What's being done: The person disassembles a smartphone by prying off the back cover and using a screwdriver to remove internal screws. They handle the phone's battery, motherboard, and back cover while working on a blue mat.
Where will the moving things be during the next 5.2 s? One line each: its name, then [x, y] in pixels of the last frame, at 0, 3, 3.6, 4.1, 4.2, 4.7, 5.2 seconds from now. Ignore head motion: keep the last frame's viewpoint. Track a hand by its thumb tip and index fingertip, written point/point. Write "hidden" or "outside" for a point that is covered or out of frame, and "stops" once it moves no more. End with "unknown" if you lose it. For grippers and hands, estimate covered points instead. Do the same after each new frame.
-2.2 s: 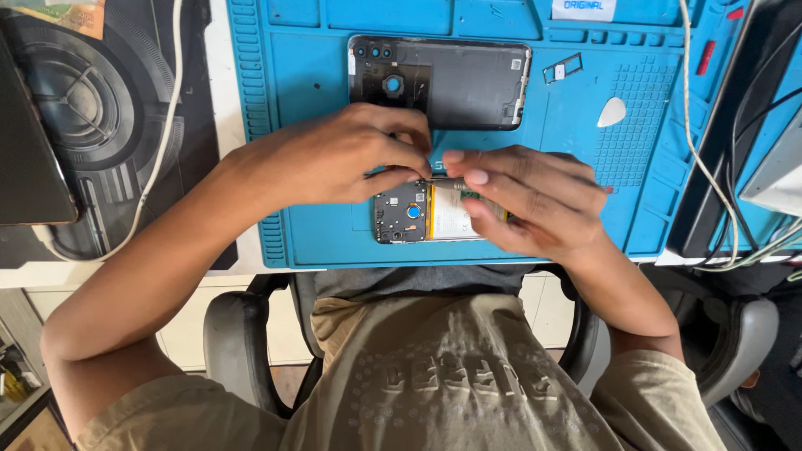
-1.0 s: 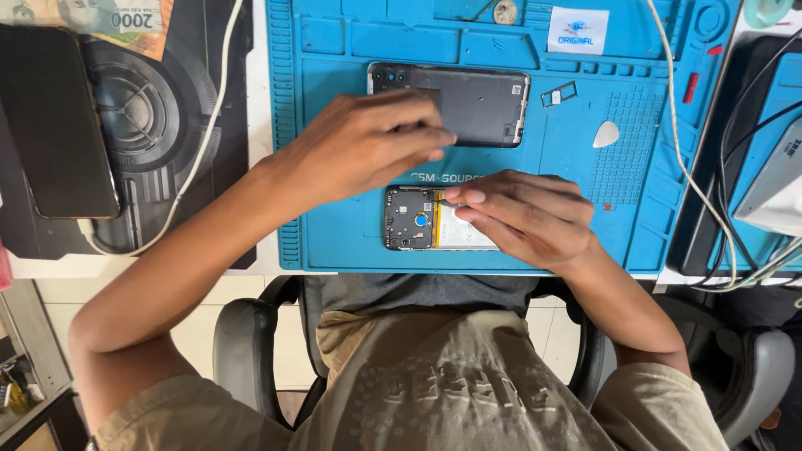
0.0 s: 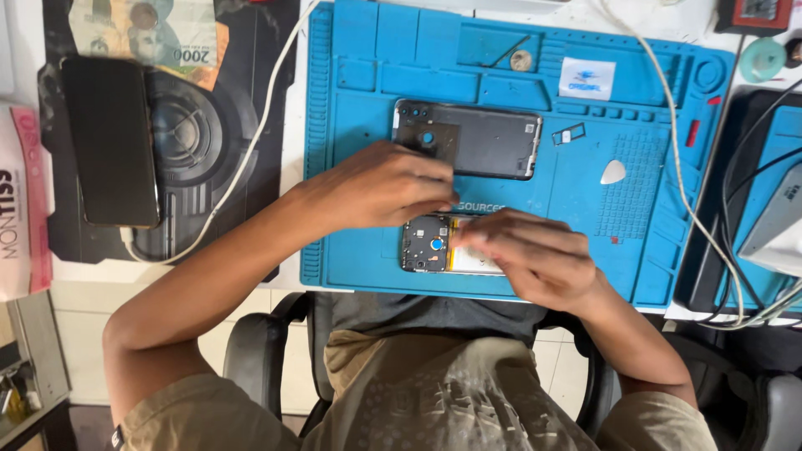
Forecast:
small metal screwdriver with red cap: [461, 225] [506, 216] [490, 224] [472, 221] [472, 217] [481, 211] [492, 198]
left hand: [440, 213]/[446, 202] outside [431, 211]/[432, 197] [426, 272]/[440, 204] [422, 279]/[443, 201] [430, 263]/[448, 195] [444, 252]/[449, 198]
right hand: [482, 248]/[477, 238] [512, 235]/[525, 223] [498, 218]/[497, 204] [479, 234]/[478, 205] [471, 231]/[477, 195] [476, 214]/[475, 175] [490, 201]/[497, 150]

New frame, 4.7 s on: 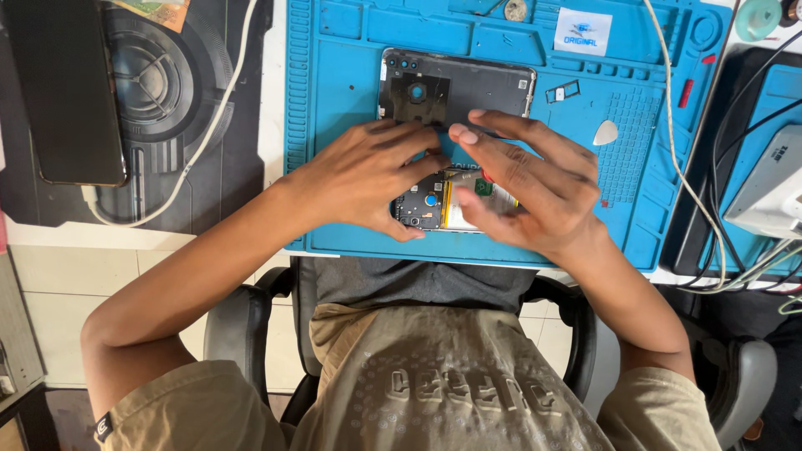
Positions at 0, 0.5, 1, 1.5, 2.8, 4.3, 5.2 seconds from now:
small metal screwdriver with red cap: [471, 172] [482, 161] [505, 168] [482, 206] [449, 198] [466, 199] [485, 190]
left hand: [417, 233]/[436, 162] [433, 220]/[438, 164] [428, 159]/[424, 146] [445, 113]/[463, 103] [415, 252]/[438, 151] [426, 243]/[443, 148] [442, 234]/[441, 202]
right hand: [466, 176]/[466, 132] [480, 165]/[489, 107] [510, 159]/[530, 118] [468, 216]/[488, 170] [447, 227]/[456, 189] [480, 199]/[478, 174] [482, 197]/[510, 156]

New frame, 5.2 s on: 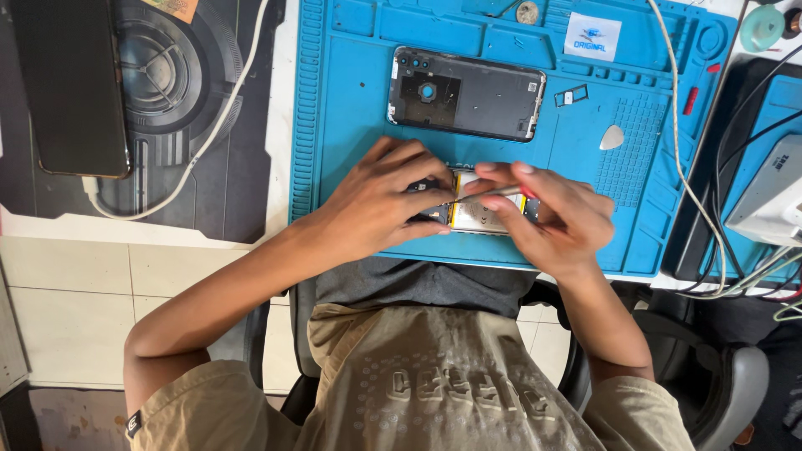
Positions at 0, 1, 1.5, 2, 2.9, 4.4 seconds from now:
small metal screwdriver with red cap: [491, 192] [476, 223] [462, 248] [461, 234] [467, 223] [452, 237]
left hand: [445, 236]/[445, 203] [467, 109]/[462, 109] [460, 98]/[475, 96] [424, 189]/[450, 158] [436, 253]/[448, 214] [457, 124]/[451, 123]
right hand: [487, 199]/[518, 158] [469, 229]/[489, 200] [456, 256]/[441, 247] [453, 252]/[463, 235] [473, 218]/[478, 196] [435, 246]/[455, 233]

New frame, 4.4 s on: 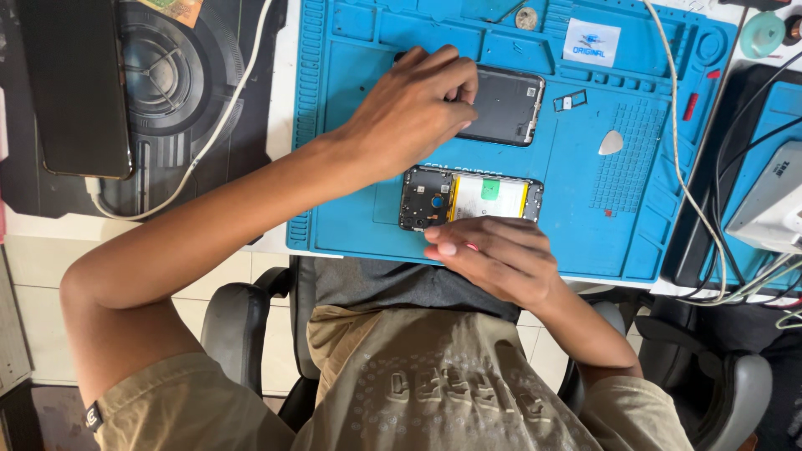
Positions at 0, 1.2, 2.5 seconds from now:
small metal screwdriver with red cap: [451, 241] [448, 250] [451, 218]
left hand: [458, 128]/[452, 127] [408, 246]/[447, 147] [409, 245]/[446, 162]
right hand: [434, 249]/[454, 237] [413, 269]/[435, 247] [452, 223]/[454, 201]

